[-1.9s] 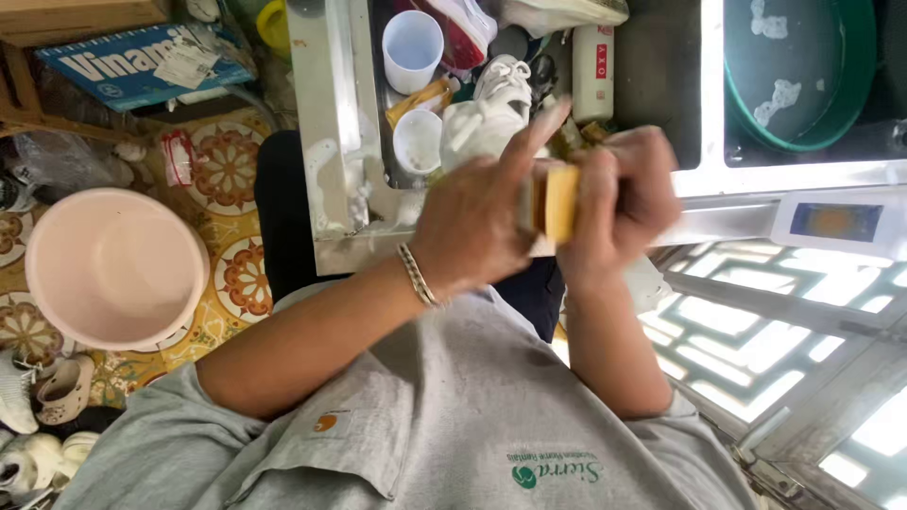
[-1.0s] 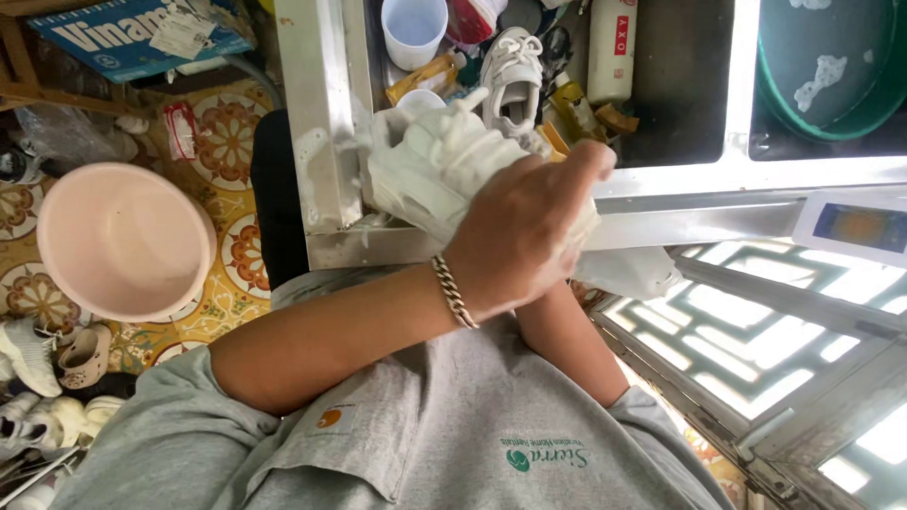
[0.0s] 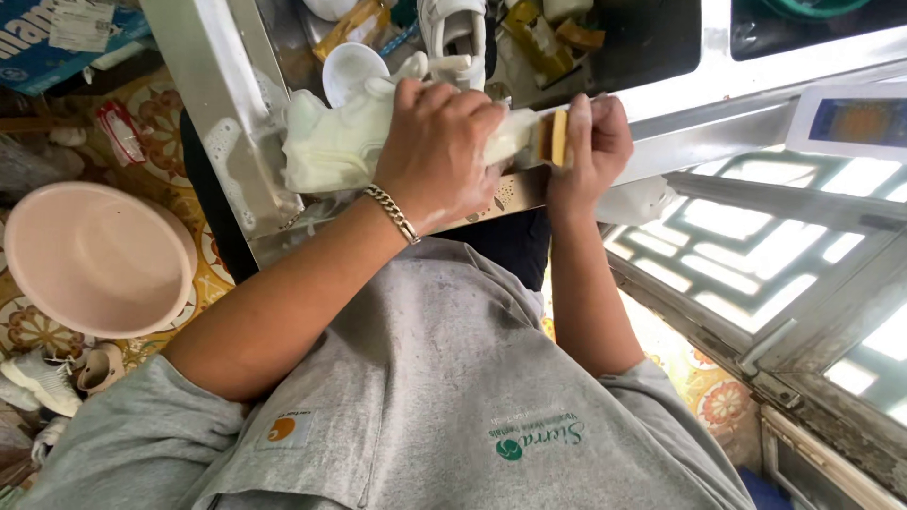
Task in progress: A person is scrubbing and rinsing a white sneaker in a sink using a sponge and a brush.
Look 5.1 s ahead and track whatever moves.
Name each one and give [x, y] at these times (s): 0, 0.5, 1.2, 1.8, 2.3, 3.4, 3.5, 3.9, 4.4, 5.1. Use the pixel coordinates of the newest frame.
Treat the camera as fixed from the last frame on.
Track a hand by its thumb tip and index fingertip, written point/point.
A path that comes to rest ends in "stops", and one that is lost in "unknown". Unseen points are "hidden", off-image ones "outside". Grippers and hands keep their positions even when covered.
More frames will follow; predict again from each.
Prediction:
white sneaker: [390, 139] [372, 142] [376, 134] [366, 137] [342, 142] [354, 141] [371, 142] [375, 140] [344, 141] [352, 149]
yellow wooden scrub brush: [556, 137] [511, 141] [482, 167] [525, 117] [457, 168] [494, 128] [535, 102] [541, 110] [452, 182] [461, 166]
left hand: [505, 168]/[496, 123] [485, 165]/[494, 116] [497, 159]/[511, 78] [404, 106]/[464, 2] [381, 96]/[431, 5] [387, 97]/outside [361, 81]/outside [389, 71]/outside [390, 94]/outside [331, 53]/outside
right hand: [583, 102]/[580, 138] [543, 91]/[554, 132] [510, 111]/[534, 145] [551, 68]/[572, 119] [466, 117]/[498, 153] [513, 79]/[532, 116] [556, 55]/[581, 102] [559, 64]/[583, 111] [464, 130]/[502, 166] [475, 113]/[501, 152]

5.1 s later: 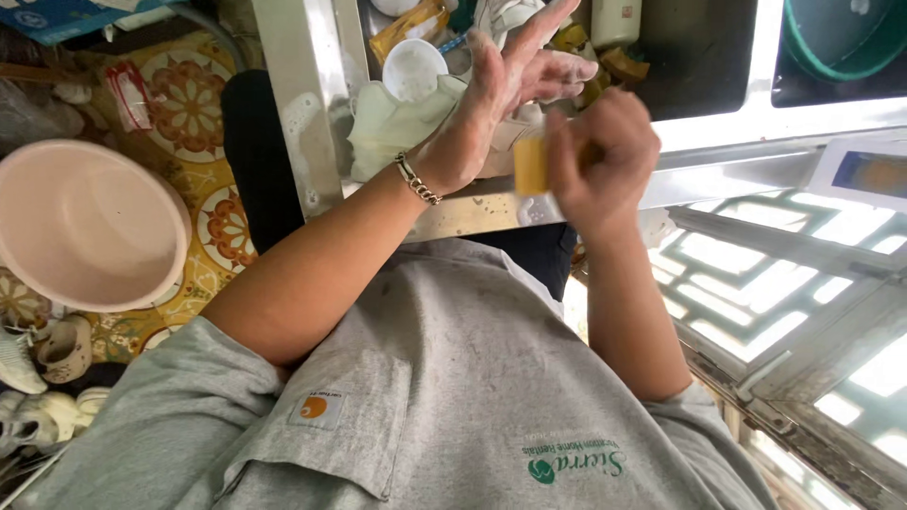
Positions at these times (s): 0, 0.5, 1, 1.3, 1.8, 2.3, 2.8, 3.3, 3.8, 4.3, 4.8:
white sneaker: [446, 135] [462, 134] [458, 140] [492, 158] [521, 175] [530, 175] [541, 174] [493, 131] [560, 23] outside outside
yellow wooden scrub brush: [533, 166] [570, 127] [601, 109] [610, 141] [551, 226] [570, 205] [523, 301] [543, 192] [643, 21] outside outside
left hand: [466, 39]/outside [481, 69]/[537, 3] [401, 217]/[398, 113] [459, 223]/[448, 146] [496, 246]/[481, 161] [488, 243]/[495, 174] [545, 264]/[511, 192] [476, 220]/[488, 146] [526, 122]/[507, 22] outside outside
right hand: [557, 118]/[573, 157] [601, 79]/[617, 126] [634, 74]/[638, 124] [652, 101]/[644, 145] [587, 167]/[585, 204] [610, 148]/[616, 195] [547, 246]/[545, 260] [574, 149]/[576, 192] outside outside outside

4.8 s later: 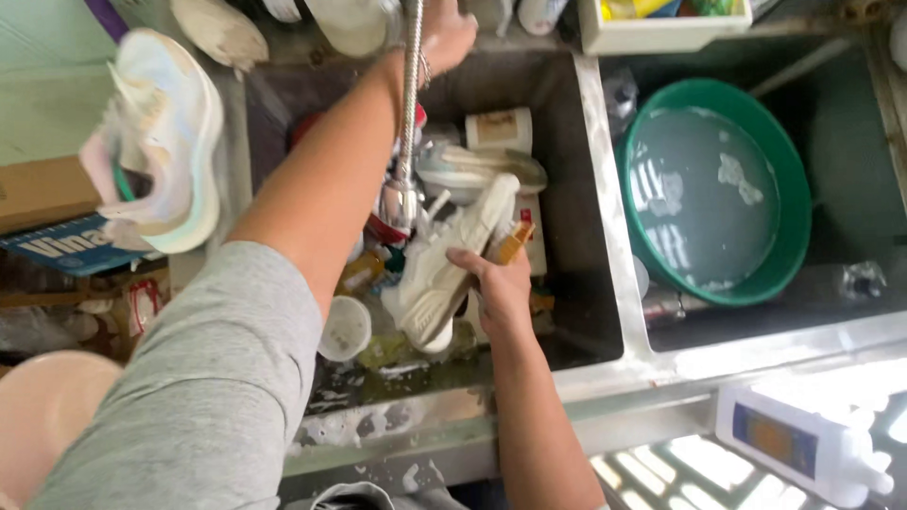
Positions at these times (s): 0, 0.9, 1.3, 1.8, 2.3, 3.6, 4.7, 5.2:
white sneaker: [453, 259] [456, 268] [440, 252] [388, 310] [343, 377] [355, 351] [332, 362] [342, 356]
yellow wooden scrub brush: [513, 244] [520, 249] [516, 249] [487, 264] [519, 282] [375, 415] [371, 438] [427, 388]
left hand: [470, 19]/[462, 16] [446, 188]/[456, 189] [428, 310]/[410, 278] [368, 385]/[367, 333] [313, 453]/[308, 411] [400, 469]/[378, 403] [392, 471]/[353, 380] [401, 436]/[375, 413]
right hand: [453, 251]/[481, 226] [471, 248]/[492, 234] [461, 230]/[476, 231] [472, 239]/[446, 235] [501, 284]/[522, 264] [387, 379]/[404, 403] [391, 404]/[406, 430] [446, 366]/[452, 397]

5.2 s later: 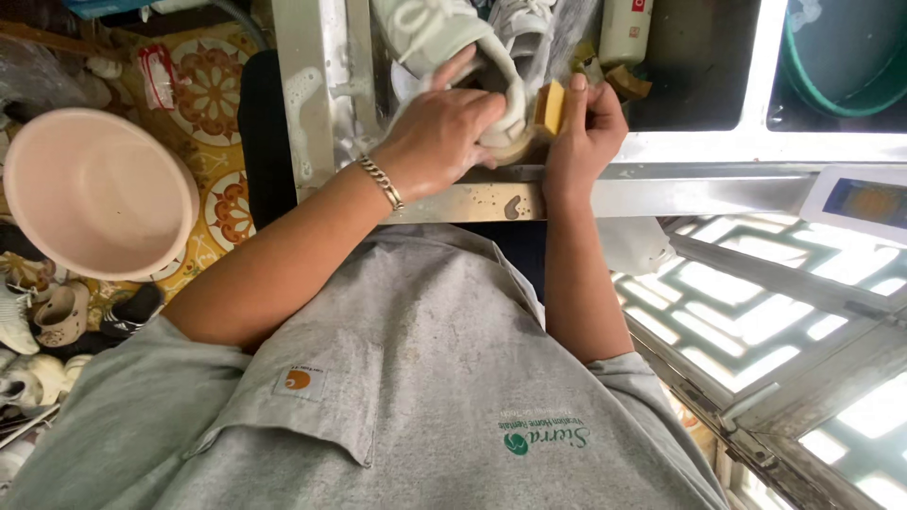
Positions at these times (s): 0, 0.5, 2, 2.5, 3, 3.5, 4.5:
white sneaker: [461, 64] [520, 93] [473, 138] [494, 131] [480, 133] [497, 123] [486, 89]
yellow wooden scrub brush: [551, 108] [622, 143] [512, 136] [580, 90] [512, 149] [585, 103] [608, 34]
left hand: [507, 165]/[489, 133] [574, 122]/[524, 104] [548, 46]/[517, 51] [548, 41]/[513, 65] [547, 39]/[516, 58] [549, 24]/[516, 46] [555, 5]/[534, 21]
right hand: [583, 79]/[575, 121] [692, 100]/[666, 147] [528, 85]/[554, 123] [599, 34]/[617, 73] [533, 102]/[548, 136] [617, 59]/[629, 107] [641, 5]/[641, 50]

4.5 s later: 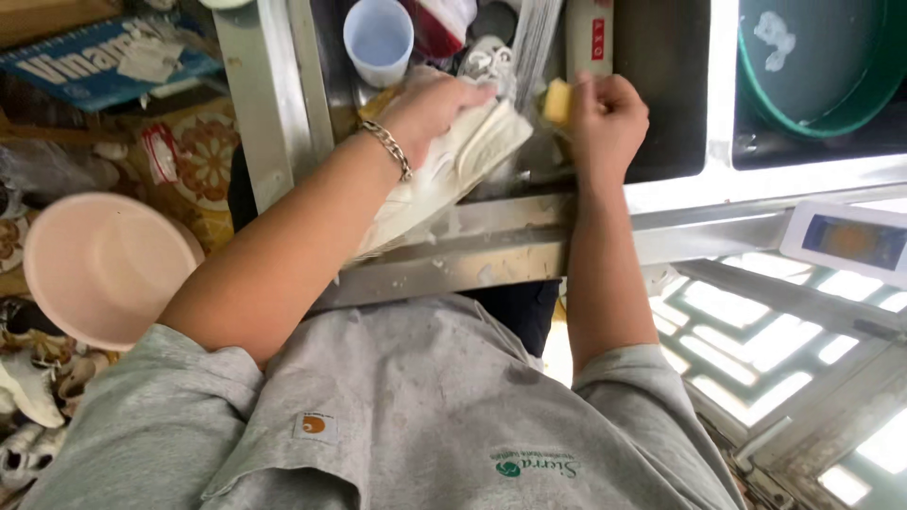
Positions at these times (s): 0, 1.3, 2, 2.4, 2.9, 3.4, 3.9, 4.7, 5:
white sneaker: [446, 167] [485, 122] [411, 201] [389, 215] [374, 224] [354, 245] [338, 259] [369, 248] [354, 255]
yellow wooden scrub brush: [558, 103] [593, 92] [496, 225] [442, 290] [562, 131] [580, 115] [566, 101] [529, 132] [485, 213]
left hand: [499, 90]/[485, 101] [522, 147]/[493, 98] [480, 273]/[438, 207] [411, 313]/[391, 272] [377, 333]/[345, 317] [326, 342]/[287, 327] [338, 358]/[244, 255] [323, 311]/[298, 229] [279, 251]/[262, 152]
right hand: [585, 75]/[592, 115] [628, 68]/[598, 92] [521, 188]/[525, 212] [445, 245]/[462, 268] [582, 108]/[572, 131] [602, 80]/[564, 75] [559, 97]/[558, 88] [518, 130]/[519, 120] [475, 220]/[490, 175]

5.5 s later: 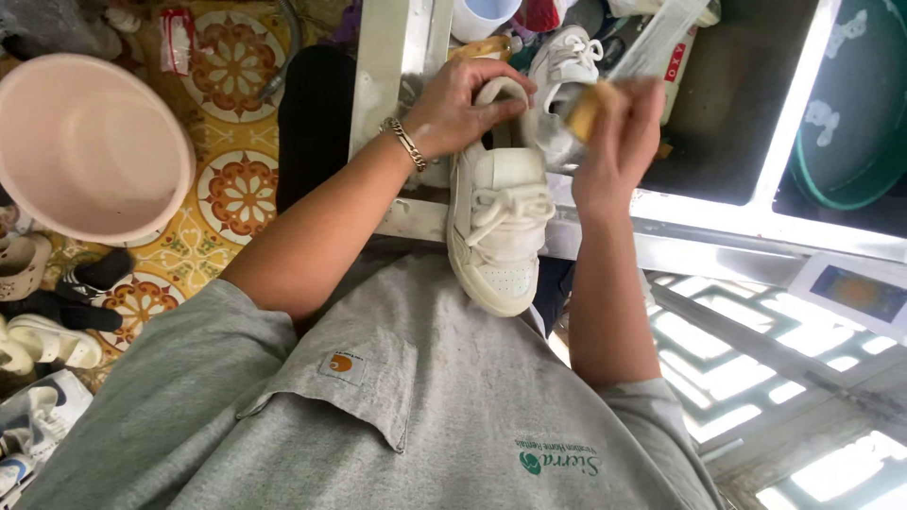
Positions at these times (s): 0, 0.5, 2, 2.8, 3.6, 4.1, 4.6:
yellow wooden scrub brush: [588, 111] [507, 101] [497, 132] [520, 105] [519, 90] [507, 124] [629, 82]
left hand: [529, 105]/[533, 95] [520, 120]/[515, 118] [530, 132]/[512, 127] [520, 122]/[514, 125] [532, 129]/[524, 115] [525, 139]/[527, 125] [502, 134]/[516, 104]
right hand: [608, 94]/[611, 106] [497, 67]/[522, 82] [492, 91]/[510, 113] [545, 52]/[545, 70] [515, 40]/[551, 70] [523, 74]/[531, 97] [657, 46]/[615, 53]

